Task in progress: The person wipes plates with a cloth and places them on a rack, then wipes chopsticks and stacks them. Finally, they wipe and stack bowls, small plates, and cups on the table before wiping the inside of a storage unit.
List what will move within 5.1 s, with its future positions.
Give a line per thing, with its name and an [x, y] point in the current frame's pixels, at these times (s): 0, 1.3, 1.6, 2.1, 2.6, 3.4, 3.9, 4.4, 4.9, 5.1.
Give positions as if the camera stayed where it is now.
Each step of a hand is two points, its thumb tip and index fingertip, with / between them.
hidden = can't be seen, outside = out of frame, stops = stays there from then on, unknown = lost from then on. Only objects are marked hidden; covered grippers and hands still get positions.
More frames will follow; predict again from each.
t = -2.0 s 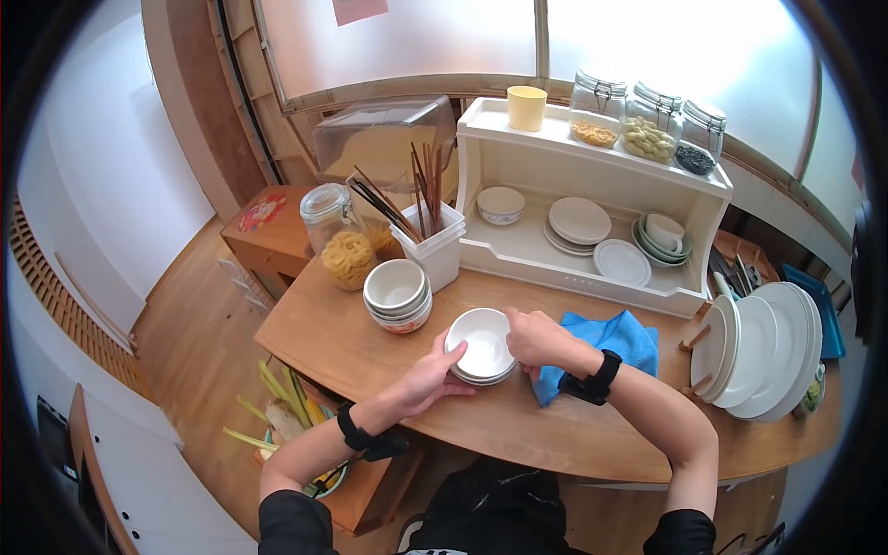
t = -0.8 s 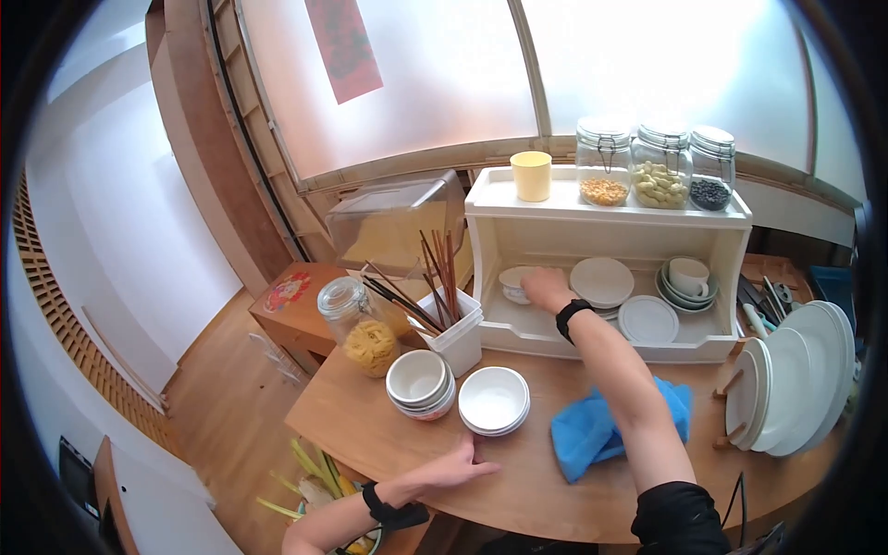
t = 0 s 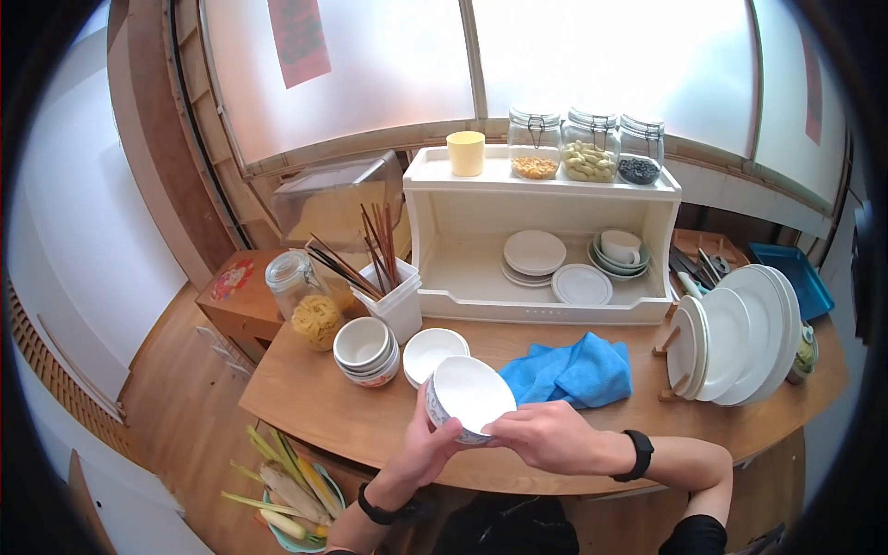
stack of white bowls: [433, 354] [433, 354] [433, 354] [433, 354] [433, 354] [433, 354] [438, 361] [457, 359] [445, 349] [420, 384]
white bowl with blue pattern: [469, 400] [480, 392] [520, 417] [505, 408] [506, 401] [436, 434] [419, 434] [419, 424] [420, 415] [419, 426]
blue cloth: [572, 373] [580, 410] [573, 404] [550, 410] [542, 405] [515, 405] stops
left hand: [454, 417]/[446, 371] [512, 435]/[450, 367] [556, 470]/[513, 378] [509, 427]/[491, 380] [500, 430]/[491, 393] [428, 462]/[432, 450] [415, 459]/[421, 454] [417, 446]/[423, 444] [420, 432]/[422, 429] [406, 428]/[412, 426]
right hand: [501, 443]/[494, 427] [592, 402]/[580, 375] [530, 426]/[522, 387] [544, 402]/[548, 372] [536, 416]/[541, 381] [480, 361]/[496, 315] [461, 362]/[460, 364] [484, 358]/[478, 362] [473, 356]/[458, 349] [447, 380]/[439, 374]

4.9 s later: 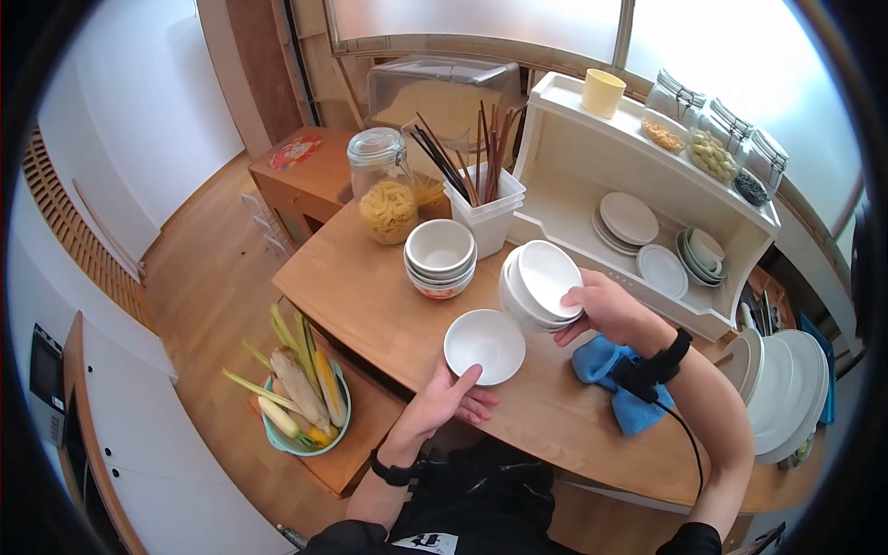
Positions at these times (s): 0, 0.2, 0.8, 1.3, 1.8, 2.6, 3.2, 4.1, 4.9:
stack of white bowls: [542, 284] [507, 314] [491, 332] [508, 319] [518, 317] [532, 281] stops
white bowl with blue pattern: [484, 347] [479, 359] [493, 371] [512, 360] [519, 358] hidden hidden hidden hidden
blue cloth: [619, 383] [619, 383] [619, 383] [619, 383] [619, 383] [647, 375] [649, 381] [691, 357] [682, 353]
left hand: [477, 365]/[474, 361] [464, 357]/[464, 354] [478, 353]/[449, 323] [498, 330]/[472, 303] [501, 315]/[485, 302] [533, 366]/[581, 338] [516, 332]/[549, 310] [614, 215]/[599, 231] [605, 202]/[603, 203]
right hand: [564, 302]/[547, 289] [533, 319]/[521, 308] [527, 327]/[532, 320] [537, 321]/[538, 310] [546, 311]/[545, 304] [603, 361]/[615, 333] [607, 366]/[612, 341] [650, 350]/[663, 337] [660, 339]/[664, 338]

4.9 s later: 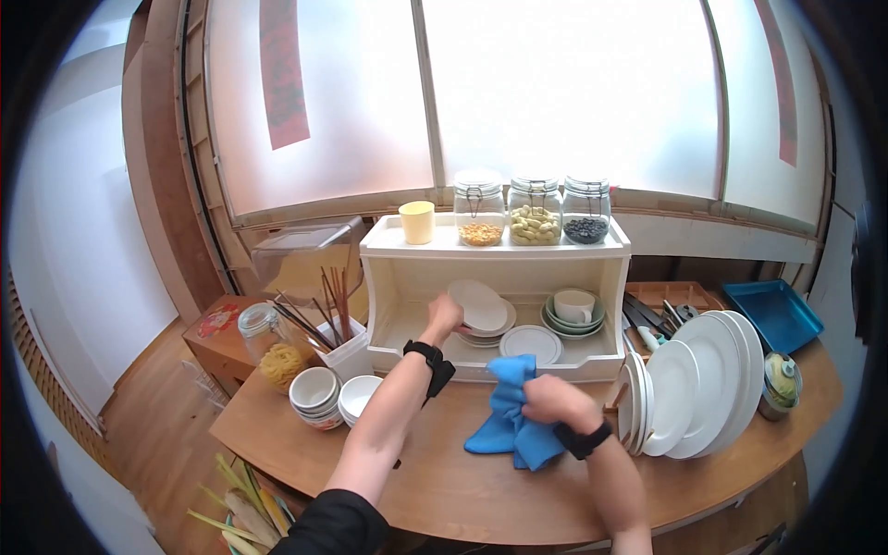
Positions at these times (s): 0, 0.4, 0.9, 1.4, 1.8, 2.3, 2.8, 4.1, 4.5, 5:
blue cloth: [513, 415] [528, 336] [551, 325] [577, 340] [553, 348] [584, 339] [556, 363] [550, 369] [559, 367] [563, 363]
shallow white plate: [476, 305] [475, 333] [496, 307] [505, 325] [511, 319] [465, 319] [324, 486] [274, 425] stops
left hand: [456, 310]/[457, 311] [467, 343]/[465, 326] [467, 326]/[463, 300] [476, 314]/[475, 292] [479, 321]/[478, 308] [420, 326]/[417, 304] [300, 470]/[304, 456] [269, 414]/[262, 407] [468, 330]/[456, 344] [477, 316]/[472, 328]
right hand: [527, 407]/[535, 403] [524, 344]/[530, 337] [536, 343]/[541, 327] [550, 342]/[566, 321] [545, 345]/[554, 329] [579, 347]/[592, 320] [541, 393]/[538, 363] [537, 400]/[527, 370] [544, 399]/[531, 371] [548, 391]/[534, 370]

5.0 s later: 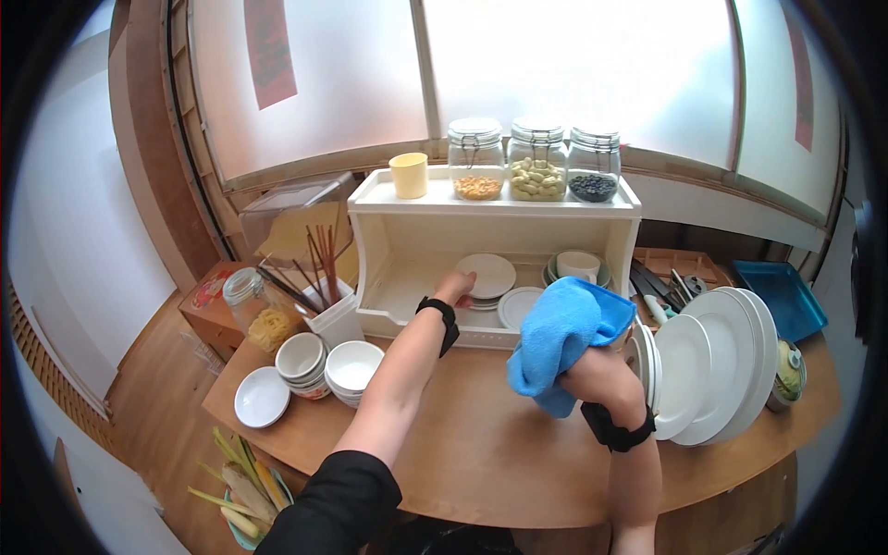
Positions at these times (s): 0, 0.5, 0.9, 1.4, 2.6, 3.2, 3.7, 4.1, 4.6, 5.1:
blue cloth: [566, 334] [568, 333] [584, 305] [553, 318] [551, 317] [550, 351] [519, 402] [508, 408] stops
shallow white plate: [486, 275] [476, 253] [482, 286] [492, 295] [493, 296] [469, 276] [480, 266] [487, 421] [241, 396] [253, 396]
left hand: [474, 276]/[469, 290] [467, 268]/[470, 259] [458, 303]/[457, 290] [481, 321]/[481, 292] [479, 315]/[491, 297] [432, 274]/[434, 250] [436, 278]/[429, 231] [431, 410]/[443, 359] [220, 403]/[218, 386] [229, 401]/[231, 386]
right hand: [549, 365]/[533, 340] [543, 369]/[531, 337] [540, 340]/[537, 301] [513, 349]/[503, 318] [519, 348]/[511, 329] [533, 370]/[527, 364] [496, 457]/[490, 419] [454, 430]/[462, 414] [495, 415]/[492, 392] [495, 414]/[494, 386]

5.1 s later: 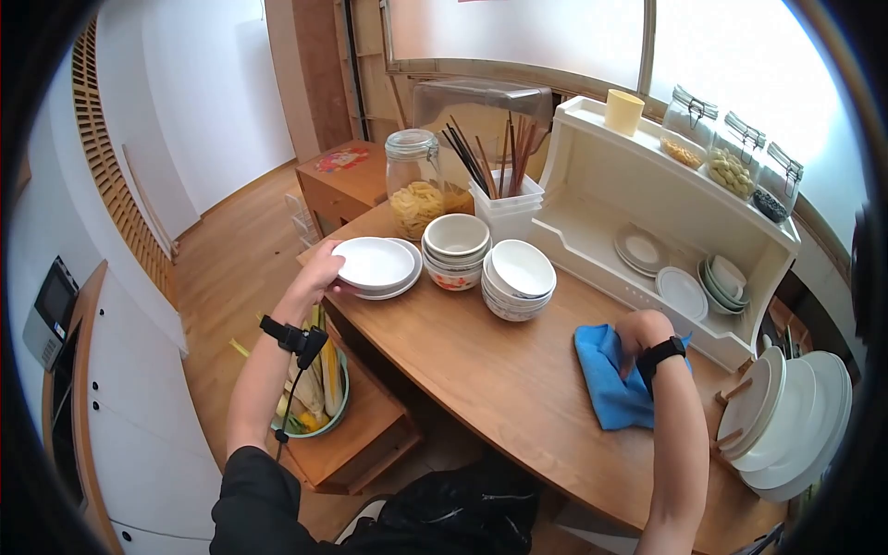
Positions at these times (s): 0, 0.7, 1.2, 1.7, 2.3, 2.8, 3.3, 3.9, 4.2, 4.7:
blue cloth: [617, 377] [617, 377] [617, 377] [617, 377] [617, 377] [617, 377] [642, 383] [655, 409] [662, 407] [656, 371]
small plate with striped rim: [641, 248] [641, 248] [641, 248] [641, 248] [639, 249] [637, 226] [666, 269] [591, 370] [594, 374] [592, 416]
left hand: [340, 259]/[348, 246] [358, 254]/[350, 229] [629, 287]/[631, 279] [617, 254]/[616, 250] [616, 253]/[612, 256] [633, 221]/[636, 221] [659, 299]/[667, 278] [577, 382]/[588, 367] [578, 385]/[588, 375] [593, 410]/[605, 397]
right hand: [624, 379]/[629, 352] [622, 379]/[626, 354] [626, 381]/[636, 355] [638, 385]/[651, 364] [638, 385]/[648, 363] [638, 383]/[648, 360] [635, 391]/[640, 381] [655, 396]/[682, 363] [656, 400]/[664, 388] [598, 409]/[597, 379]

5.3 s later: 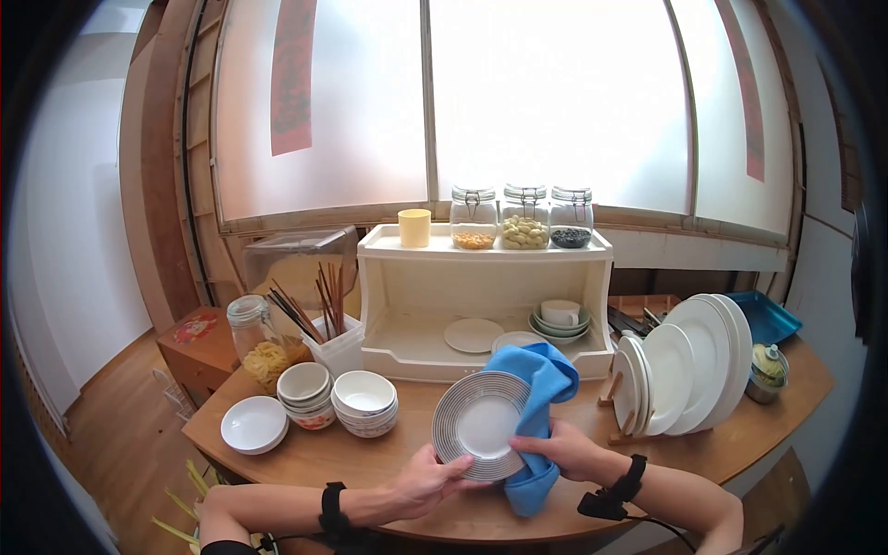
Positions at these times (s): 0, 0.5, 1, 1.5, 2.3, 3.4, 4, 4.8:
blue cloth: [536, 409] [540, 380] [480, 437] [483, 460] [511, 446] stops
small plate with striped rim: [484, 426] [492, 434] [481, 483] [446, 417] [392, 488] [351, 472] stops
small flat cream plate: [473, 336] [473, 336] [473, 336] [473, 336] [473, 336] [473, 336] [466, 332] [439, 329]
left hand: [472, 453]/[481, 439] [475, 440]/[477, 432] [454, 441]/[472, 444] [425, 422]/[445, 423] [370, 471]/[378, 470] [334, 464]/[317, 444] [336, 457]/[320, 443] [331, 457]/[315, 440]
right hand: [513, 437]/[509, 424] [536, 415]/[541, 404] [511, 473]/[494, 449] [528, 492]/[502, 472] [535, 461]/[520, 442] [481, 348]/[484, 345] [475, 346]/[477, 349] [457, 331]/[457, 327]

